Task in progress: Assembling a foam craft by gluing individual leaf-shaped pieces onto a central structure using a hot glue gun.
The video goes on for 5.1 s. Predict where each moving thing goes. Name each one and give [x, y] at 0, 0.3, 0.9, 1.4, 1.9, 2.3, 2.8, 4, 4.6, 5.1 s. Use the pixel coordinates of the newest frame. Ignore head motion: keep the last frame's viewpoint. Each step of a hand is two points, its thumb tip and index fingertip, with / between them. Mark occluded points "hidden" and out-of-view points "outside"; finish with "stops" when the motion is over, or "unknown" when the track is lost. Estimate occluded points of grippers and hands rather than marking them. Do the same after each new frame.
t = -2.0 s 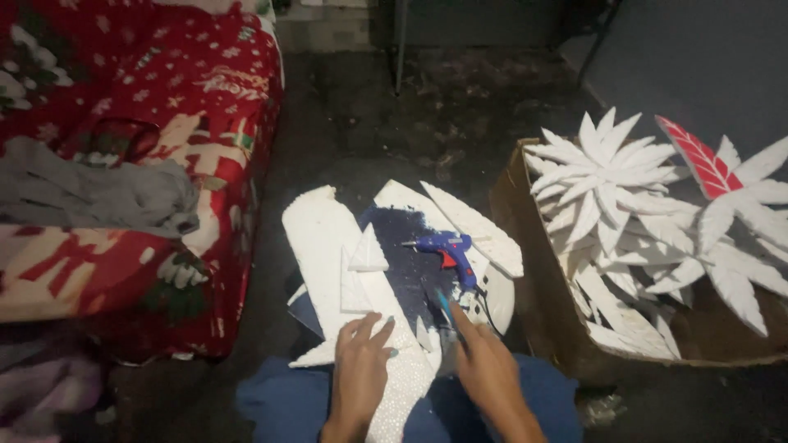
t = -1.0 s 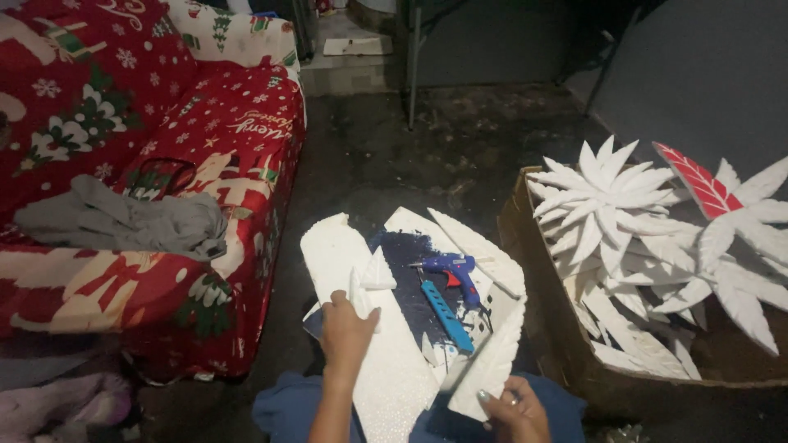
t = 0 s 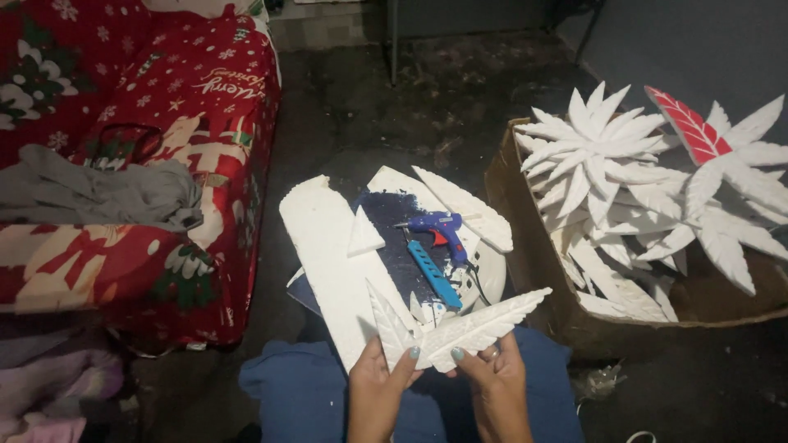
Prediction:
blue hot glue gun: [440, 229] [440, 229] [440, 229] [440, 229] [440, 229] [440, 229] [424, 224] [474, 341] [484, 347] [459, 317]
short white foam leaf: [390, 327] [380, 342] [379, 345] [375, 352] [384, 345] [335, 325] [315, 333] [355, 326] [357, 325] [286, 329]
long white foam leaf: [478, 330] [473, 334] [466, 335] [488, 328] [471, 333] [398, 297] [351, 284] stops
left hand: [412, 358]/[402, 331] [409, 367]/[400, 350] [404, 368]/[383, 343] [394, 369]/[381, 349] [411, 373]/[406, 356] [360, 344]/[356, 326] [331, 348]/[328, 332] [365, 354]/[365, 332] [362, 354]/[363, 339] [298, 353]/[299, 334]
right hand: [459, 359]/[477, 317] [454, 365]/[470, 321] [447, 375]/[462, 328] [469, 361]/[485, 322] [457, 364]/[473, 321] [399, 325]/[405, 295] [433, 250]/[447, 227] [471, 361]/[465, 343] [479, 364]/[481, 348] [452, 342]/[459, 330]

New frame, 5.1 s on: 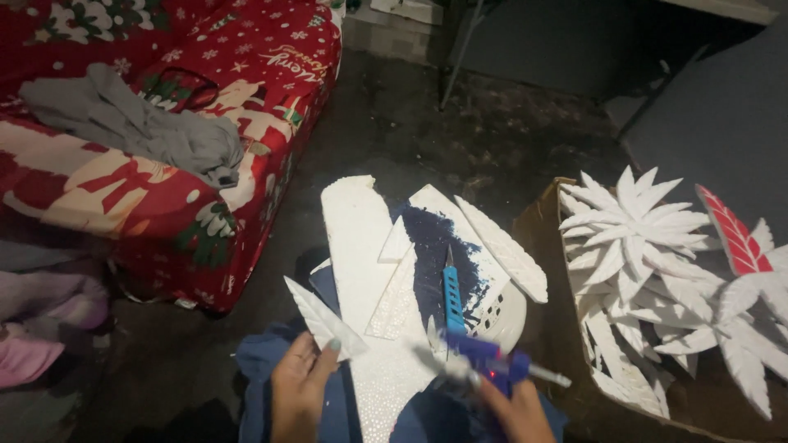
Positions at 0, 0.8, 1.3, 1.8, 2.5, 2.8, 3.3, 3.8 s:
blue hot glue gun: [488, 358] [379, 306] [397, 339] [413, 357] [420, 366] [423, 369] [544, 345] [511, 374]
short white foam leaf: [325, 324] [319, 337] [335, 332] [349, 338] [353, 341] [352, 340] [335, 335] [377, 357]
long white foam leaf: [395, 299] [394, 262] [384, 317] [407, 331] [413, 336] [414, 335] [422, 314] [476, 335]
left hand: [334, 352]/[335, 331] [328, 363]/[327, 344] [341, 359]/[342, 339] [358, 365]/[361, 340] [363, 366]/[363, 345] [362, 366]/[365, 343] [364, 365]/[360, 342] [407, 394]/[398, 357]
right hand: [478, 383]/[483, 371] [386, 323]/[372, 290] [421, 352]/[399, 327] [436, 376]/[416, 338] [439, 380]/[420, 349] [431, 380]/[420, 353] [490, 342]/[513, 308] [459, 371]/[471, 349]

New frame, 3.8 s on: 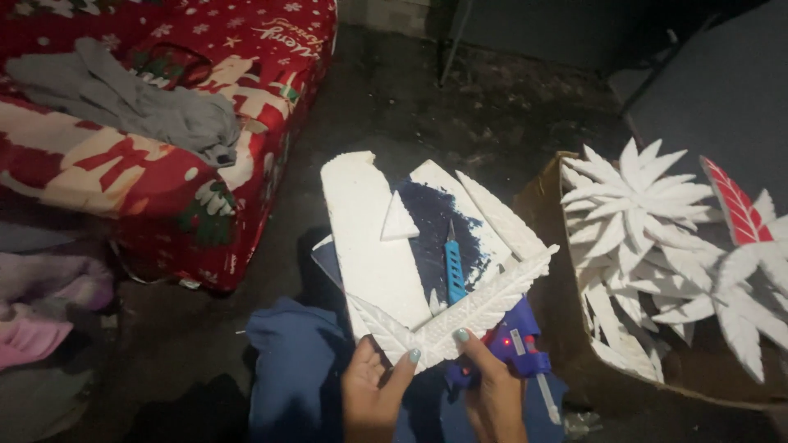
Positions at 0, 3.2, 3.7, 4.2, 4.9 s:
blue hot glue gun: [515, 345] [459, 226] stops
short white foam leaf: [383, 330] hidden hidden [360, 383] [379, 384]
long white foam leaf: [480, 308] hidden hidden [422, 308] [459, 328]
medium white foam leaf: hidden [631, 306] [624, 379] [497, 396] [526, 376]
right hand: [463, 342]/[475, 322] [638, 332]/[642, 323] [654, 390]/[634, 347] [519, 408]/[528, 378] [546, 391]/[552, 373]

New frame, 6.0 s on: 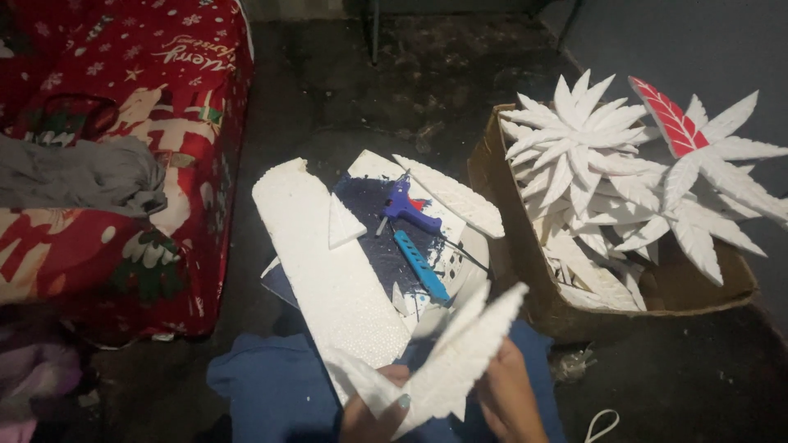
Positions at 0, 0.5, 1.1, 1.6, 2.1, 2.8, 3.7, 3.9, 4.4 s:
short white foam leaf: [364, 383] [356, 379] [357, 374] [356, 378] [354, 376] [350, 378] [342, 392] [344, 393] [342, 378]
long white foam leaf: [462, 357] [447, 343] [446, 355] [452, 358] [452, 359] [447, 356] [439, 360] stops
medium white foam leaf: [461, 322] [399, 326] [393, 327] [395, 331] [396, 328] [398, 328] [384, 330] [385, 332] [396, 323]
left hand: [401, 404]/[401, 377] [393, 404]/[387, 388] [390, 398]/[373, 365] [391, 401]/[378, 389] [389, 402]/[374, 385] [386, 403]/[374, 395] [392, 401]/[381, 378] [394, 400]/[385, 381] [381, 387]/[378, 372]
right hand: [472, 353]/[463, 327] [457, 364]/[445, 344] [455, 378]/[450, 365] [453, 389]/[451, 373] [454, 390]/[455, 362] [452, 389]/[455, 354] [447, 394]/[442, 360] [443, 393]/[439, 361] [472, 375]/[452, 359]

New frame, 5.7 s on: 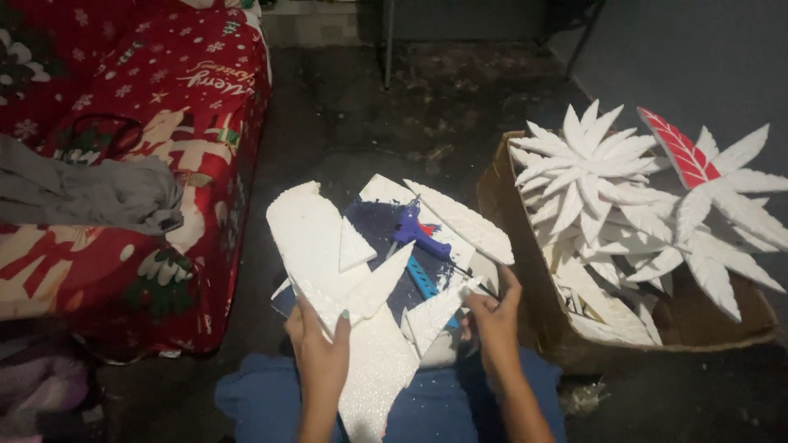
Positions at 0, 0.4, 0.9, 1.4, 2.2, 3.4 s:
blue utility knife: [424, 283] [424, 283] [423, 281] [420, 355] [399, 342] [400, 356]
short white foam leaf: [323, 302] [296, 293] stops
long white foam leaf: [376, 288] [360, 276] stops
medium white foam leaf: [435, 315] [417, 326] [377, 357] [375, 356] stops
left hand: [345, 321]/[300, 297] [392, 347]/[367, 315] [356, 345]/[346, 313] [360, 328]/[354, 303] stops
right hand: [468, 299]/[503, 268] [458, 338]/[471, 326] [434, 308]/[437, 276] [449, 402]/[433, 349] [425, 396]/[407, 341] [435, 427]/[412, 368]

